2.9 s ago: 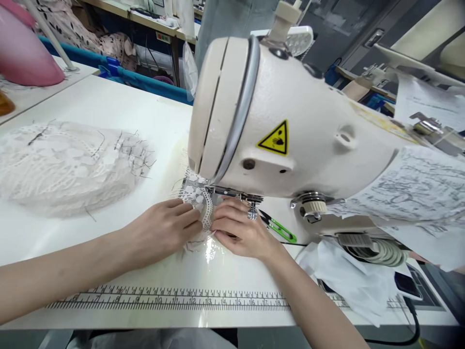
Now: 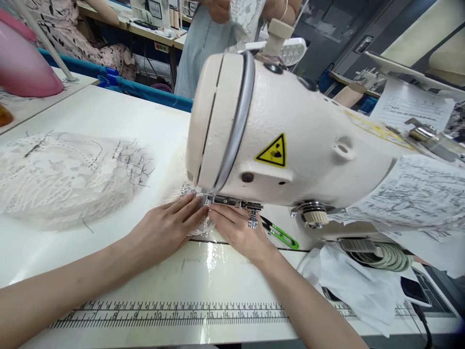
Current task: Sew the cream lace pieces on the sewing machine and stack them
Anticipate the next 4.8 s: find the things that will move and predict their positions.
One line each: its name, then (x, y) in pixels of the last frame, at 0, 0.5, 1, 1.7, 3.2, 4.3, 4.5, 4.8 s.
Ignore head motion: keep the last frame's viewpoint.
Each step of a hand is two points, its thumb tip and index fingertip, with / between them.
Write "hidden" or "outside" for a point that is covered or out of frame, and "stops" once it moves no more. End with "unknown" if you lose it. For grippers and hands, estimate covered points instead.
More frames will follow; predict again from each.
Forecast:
cream lace piece: (185, 192) (185, 190) (185, 187) (185, 186) (184, 183) (186, 180) (188, 177) (188, 174)
left hand: (187, 221)/(207, 210) (193, 219)/(206, 207) (183, 217)/(204, 210) (184, 219)/(205, 210) (196, 224)/(209, 208) (186, 218)/(208, 210) stops
right hand: (219, 215)/(209, 213) (219, 211)/(212, 208) (215, 216)/(203, 215) (207, 220)/(200, 225) (219, 211)/(212, 209) (204, 219)/(202, 221) (203, 218)/(199, 223) (203, 218)/(196, 224)

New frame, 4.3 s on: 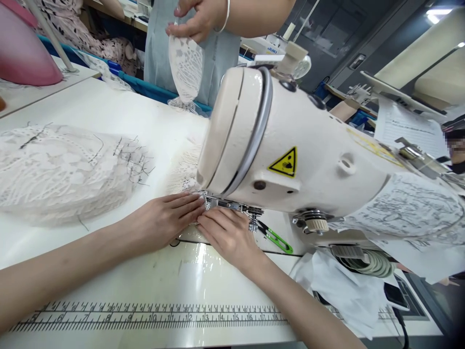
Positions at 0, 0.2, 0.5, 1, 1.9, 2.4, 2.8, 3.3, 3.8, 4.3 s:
cream lace piece: (186, 180) (187, 177) (187, 174) (187, 171) (187, 171) (186, 172) (186, 176) (185, 174) (184, 172) (182, 181)
cream lace piece: (64, 169) (64, 169) (64, 169) (64, 169) (64, 169) (64, 169) (64, 169) (64, 169) (64, 169) (76, 172)
left hand: (185, 218)/(208, 212) (185, 218)/(205, 211) (184, 216)/(204, 209) (190, 217)/(203, 208) (195, 220)/(206, 207) (192, 218)/(207, 209) (187, 219)/(204, 213) (190, 214)/(203, 207) (191, 214)/(202, 205) (102, 166)/(99, 150)
right hand: (203, 220)/(200, 222) (203, 219)/(198, 224) (203, 220)/(195, 226) (210, 216)/(201, 221) (212, 213)/(206, 210) (212, 214)/(207, 207) (206, 221)/(204, 209) (201, 220)/(205, 206) (215, 211)/(214, 205) (219, 208)/(219, 208)

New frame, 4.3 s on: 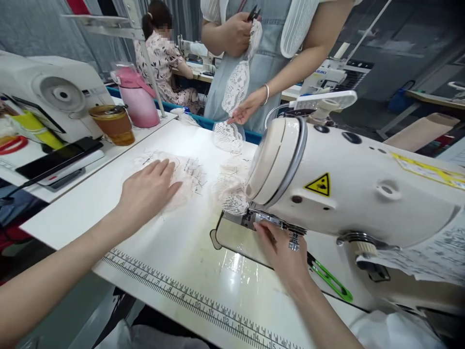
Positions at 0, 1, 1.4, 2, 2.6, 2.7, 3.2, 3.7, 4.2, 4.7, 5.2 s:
cream lace piece: (166, 180) (231, 240) (228, 239) (229, 234) (228, 233) (230, 230) (233, 224) (231, 223) (236, 219) stops
left hand: (182, 178)/(180, 167) (239, 251)/(251, 238) (240, 237)/(248, 223) (239, 235)/(247, 224) (240, 233)/(247, 222) (240, 234)/(247, 222) (240, 238)/(246, 225) (208, 239)/(220, 241) (231, 226)/(234, 234) (233, 233)/(248, 227) (234, 238)/(249, 226)
right hand: (259, 224)/(259, 224) (266, 240)/(248, 233) (262, 242)/(247, 228) (260, 243)/(246, 223) (263, 237)/(249, 223) (262, 238)/(247, 223) (262, 237)/(247, 225) (246, 242)/(240, 243) (249, 236)/(242, 239) (249, 236)/(241, 241) (252, 237)/(244, 237)

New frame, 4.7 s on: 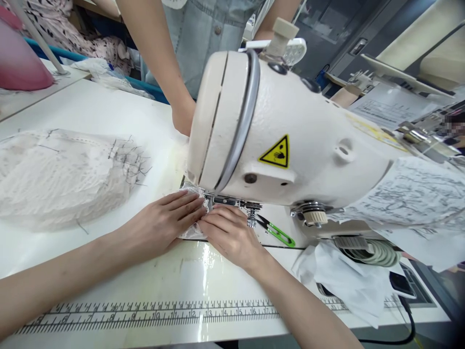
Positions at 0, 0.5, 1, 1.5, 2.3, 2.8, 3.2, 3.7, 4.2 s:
cream lace piece: (193, 207) (195, 207) (194, 203) (192, 198) (188, 181) (189, 179) (189, 178) (189, 177) (186, 180)
left hand: (189, 224)/(206, 211) (192, 227)/(208, 210) (192, 221)/(208, 207) (181, 217)/(203, 212) (186, 219)/(200, 206) (192, 224)/(202, 207) (192, 222)/(200, 206) (191, 217)/(202, 209) (185, 213)/(195, 214)
right hand: (208, 221)/(200, 228) (211, 221)/(204, 223) (214, 219)/(207, 219) (205, 221)/(197, 224) (206, 217)/(197, 221) (211, 217)/(204, 217) (215, 214)/(206, 212) (216, 212)/(206, 208) (212, 215)/(203, 215)

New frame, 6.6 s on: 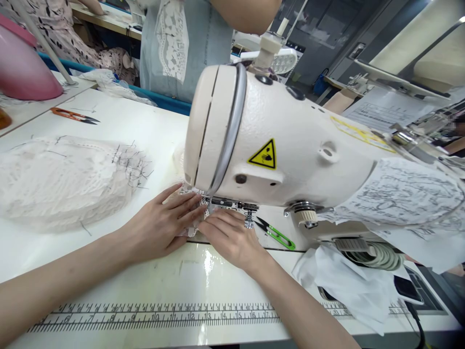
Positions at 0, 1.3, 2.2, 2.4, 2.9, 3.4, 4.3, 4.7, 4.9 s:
cream lace piece: (183, 188) (180, 180) (181, 173) (180, 173) (180, 171) (178, 172) stops
left hand: (187, 227)/(208, 209) (188, 217)/(194, 217) (191, 220)/(203, 207) (192, 220)/(204, 207) (191, 218)/(203, 208) stops
right hand: (212, 223)/(199, 228) (209, 218)/(199, 222) (210, 212)/(203, 212) (211, 210)/(203, 208) (211, 212)/(206, 206) (210, 216)/(207, 209) stops

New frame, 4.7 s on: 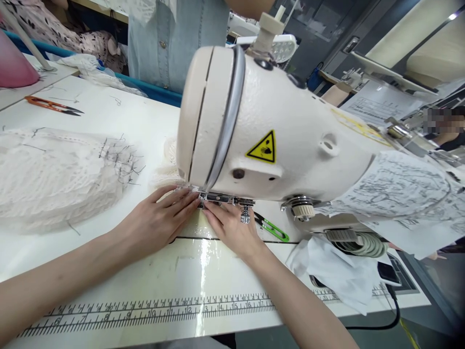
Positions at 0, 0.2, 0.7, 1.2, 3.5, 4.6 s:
cream lace piece: (54, 177) (54, 177) (54, 177) (54, 177) (99, 253) (184, 241)
left hand: (185, 214)/(200, 202) (186, 212)/(198, 202) (187, 215)/(198, 199) (188, 214)/(198, 198) (100, 192)/(105, 196) (199, 224)/(205, 204)
right hand: (206, 210)/(203, 203) (205, 211)/(202, 202) (202, 213)/(200, 204) (197, 215)/(199, 201) (217, 202)/(216, 205) (218, 213)/(207, 199)

